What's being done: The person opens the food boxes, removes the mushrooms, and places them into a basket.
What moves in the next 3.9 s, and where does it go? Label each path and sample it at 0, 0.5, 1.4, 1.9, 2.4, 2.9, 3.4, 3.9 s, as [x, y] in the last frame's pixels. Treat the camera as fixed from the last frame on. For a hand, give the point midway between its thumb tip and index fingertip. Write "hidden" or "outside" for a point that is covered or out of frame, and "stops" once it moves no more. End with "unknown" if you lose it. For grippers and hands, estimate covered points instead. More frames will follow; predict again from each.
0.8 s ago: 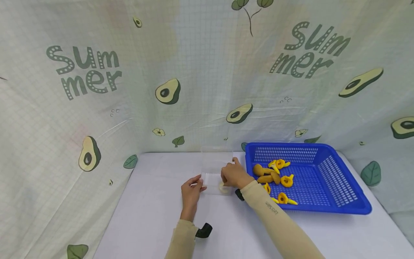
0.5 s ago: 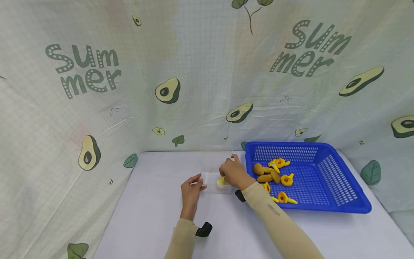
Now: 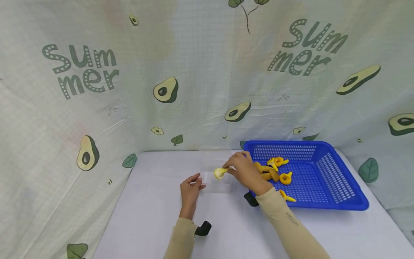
pale yellow chanterelle mushroom: [221, 173] [236, 169] [266, 168] [278, 174] [280, 179] [279, 185] stops
right hand: [226, 172] [244, 169] [277, 169] [290, 173] [291, 179] [291, 179] [297, 177] [307, 179]

